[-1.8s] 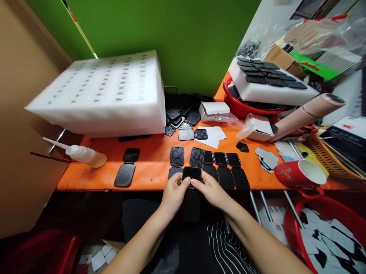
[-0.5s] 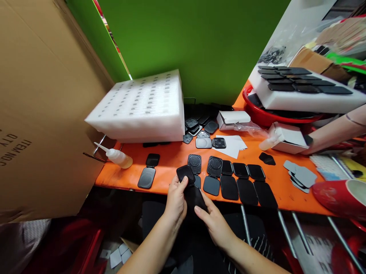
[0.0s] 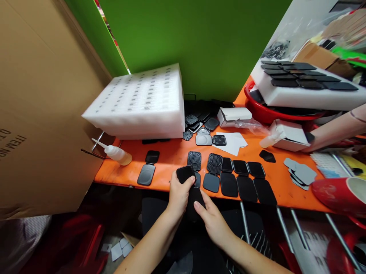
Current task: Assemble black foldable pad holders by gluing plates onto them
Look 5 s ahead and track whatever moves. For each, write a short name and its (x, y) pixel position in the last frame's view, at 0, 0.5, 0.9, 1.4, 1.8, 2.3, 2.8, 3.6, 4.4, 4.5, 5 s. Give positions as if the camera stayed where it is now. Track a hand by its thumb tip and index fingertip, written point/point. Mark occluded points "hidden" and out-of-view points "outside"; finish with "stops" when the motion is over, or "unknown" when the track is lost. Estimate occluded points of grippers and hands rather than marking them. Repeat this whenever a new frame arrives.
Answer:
large black hinged pad holder: (190, 190) (188, 189) (186, 191) (191, 183) (184, 188) (175, 190) (176, 191) (175, 193) (170, 212) (171, 210) (179, 201)
left hand: (194, 176)/(187, 171) (174, 165)/(182, 166) (172, 166)/(180, 162) (177, 167)/(184, 164) (183, 171)/(179, 169) (178, 171)/(176, 169) (177, 176)/(175, 169) (176, 177)/(174, 172) (176, 186)/(176, 176) (177, 186)/(177, 176) (181, 182)/(179, 175)
right hand: (196, 201)/(191, 185) (195, 205)/(190, 189) (202, 209)/(187, 199) (197, 196)/(189, 191) (187, 201)/(182, 200) (178, 205)/(175, 206) (180, 195)/(176, 195) (175, 203)/(173, 207) (186, 196)/(174, 191) (188, 196)/(177, 189) (185, 183)/(184, 188)

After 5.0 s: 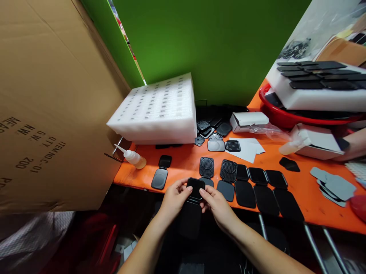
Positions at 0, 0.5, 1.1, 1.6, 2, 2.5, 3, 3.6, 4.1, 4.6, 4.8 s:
large black hinged pad holder: (193, 207) (193, 213) (201, 210) (207, 211) (212, 235) (211, 210) (219, 212) (234, 224) (236, 234) (236, 237) (236, 238)
small black hinged plate: (161, 174) (165, 165) (174, 168) (176, 192) (185, 250) (190, 182) (216, 177) (230, 186) (233, 190) stops
small white glue bottle: (292, 145) (292, 145) (292, 145) (292, 145) (292, 145) (292, 145) (292, 145) (279, 151) (252, 164) stops
left hand: (194, 188)/(192, 181) (166, 164)/(159, 158) (176, 175)/(173, 165) (173, 206)/(181, 191) (201, 243)/(211, 235) (175, 180)/(200, 192) (226, 201)/(228, 196) (244, 217)/(241, 206) (246, 223)/(243, 207) stops
right hand: (198, 189)/(197, 194) (200, 193)/(201, 199) (206, 191)/(203, 195) (212, 192)/(203, 192) (208, 220)/(201, 215) (212, 198)/(210, 203) (288, 175)/(277, 177) (281, 143)/(278, 146) (243, 158)/(242, 161) (240, 159)/(237, 162) (239, 159)/(237, 162)

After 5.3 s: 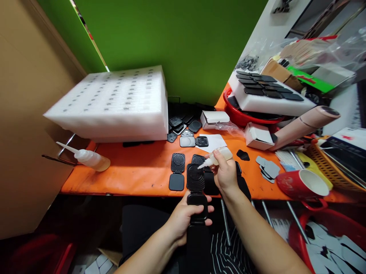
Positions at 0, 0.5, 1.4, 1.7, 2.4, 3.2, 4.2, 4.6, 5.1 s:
large black hinged pad holder: (197, 225) (195, 224) (190, 223) (178, 203) (166, 209) (152, 194) (157, 203) (159, 214) (173, 218)
small black hinged plate: (196, 180) (193, 179) (187, 177) (162, 164) (153, 169) (146, 154) (150, 166) (155, 175) (169, 181)
small white glue bottle: (218, 157) (214, 164) (213, 160) (209, 167) (189, 145) stops
thin silver ring: hidden hidden hidden hidden hidden hidden (148, 160) (155, 171) (169, 175)
left hand: (204, 208)/(203, 195) (202, 205)/(199, 191) (194, 199)/(192, 189) (175, 182)/(174, 170) (166, 188)/(167, 181) (155, 175)/(156, 167) (150, 166)/(157, 168) (157, 177)/(162, 179) (174, 193)/(178, 194)
right hand: (214, 151)/(211, 156) (207, 160)/(205, 164) (213, 153)/(212, 155) (210, 158)/(207, 160) (192, 144)/(190, 144) (127, 105)/(126, 110) (148, 150)/(152, 153) (158, 162)/(159, 167) (213, 153)/(212, 145)

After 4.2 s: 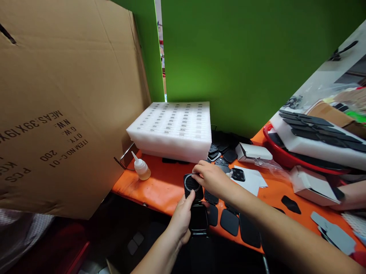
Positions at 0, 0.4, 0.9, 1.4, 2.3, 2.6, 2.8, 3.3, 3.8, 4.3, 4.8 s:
large black hinged pad holder: (199, 232) (199, 246) (213, 257) (217, 264) (237, 261) (238, 267) (236, 264) (235, 259) (238, 273) outside outside
small black hinged plate: (193, 189) (195, 199) (208, 211) (213, 213) (222, 200) (226, 201) (228, 201) (229, 198) (231, 212) (237, 222) (237, 223)
thin silver ring: (192, 183) (195, 195) (208, 204) (213, 207) (222, 193) (226, 195) (227, 195) (229, 192) (231, 204) hidden hidden
black cover sheet with white backing: hidden hidden (257, 180) (254, 177) (246, 214) (250, 228) (254, 235) (266, 236) (262, 230) (249, 228) (249, 228)
left hand: (195, 190)/(199, 193) (198, 202)/(201, 206) (215, 227)/(218, 229) (227, 252)/(223, 230) (237, 229)/(241, 225) (239, 228)/(245, 228) (241, 231)/(246, 229) (244, 228)/(245, 226) (249, 246)/(236, 225) (253, 250)/(238, 228) (253, 252)/(239, 229)
right hand: (194, 173)/(196, 177) (199, 187)/(199, 192) (252, 191)/(250, 181) (252, 186)/(242, 175) (257, 242)/(247, 229) (262, 247)/(252, 244) (273, 256)/(263, 255) (297, 242)/(288, 235) (258, 215)/(256, 214) (244, 215)/(242, 213) (244, 215)/(241, 213)

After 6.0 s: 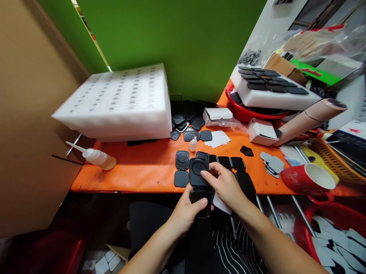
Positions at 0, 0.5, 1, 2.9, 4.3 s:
large black hinged pad holder: (200, 220) (200, 219) (201, 220) (178, 200) (191, 216)
small black hinged plate: (198, 180) (198, 180) (199, 181) (209, 170) (184, 177)
black cover sheet with white backing: (207, 182) (208, 182) (207, 182) (216, 175) (210, 193)
left hand: (210, 198)/(202, 184) (210, 199)/(203, 186) (211, 201)/(203, 188) (202, 206)/(201, 196) (195, 200)/(201, 194)
right hand: (203, 172)/(203, 173) (203, 172)/(204, 175) (203, 173)/(204, 176) (218, 156)/(217, 165) (194, 139)/(195, 141)

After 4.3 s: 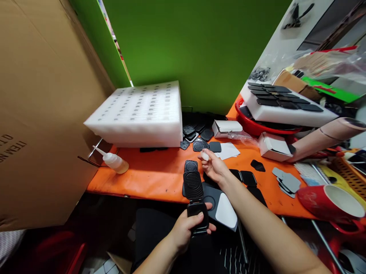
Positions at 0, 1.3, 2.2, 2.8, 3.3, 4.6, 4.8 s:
large black hinged pad holder: (199, 228) (207, 236) (203, 233) (203, 233) (196, 228) (180, 224) (180, 226)
small black hinged plate: (193, 187) (203, 191) (199, 187) (199, 188) (191, 186) (175, 183) (176, 184)
small white glue bottle: (205, 156) (212, 163) (219, 170) (218, 172) (210, 158) (197, 155) (194, 155)
black cover sheet with white backing: (220, 206) (229, 217) (226, 217) (225, 215) (217, 206) (202, 199) (200, 196)
left hand: (204, 212)/(209, 206) (214, 217)/(217, 212) (209, 214)/(214, 208) (209, 214)/(213, 208) (202, 210)/(205, 204) (184, 210)/(189, 197) (184, 210)/(188, 197)
right hand: (205, 149)/(205, 152) (204, 160)/(202, 166) (212, 165)/(210, 172) (210, 169)/(208, 174) (211, 153)/(210, 154) (144, 116)/(149, 119) (155, 116)/(157, 121)

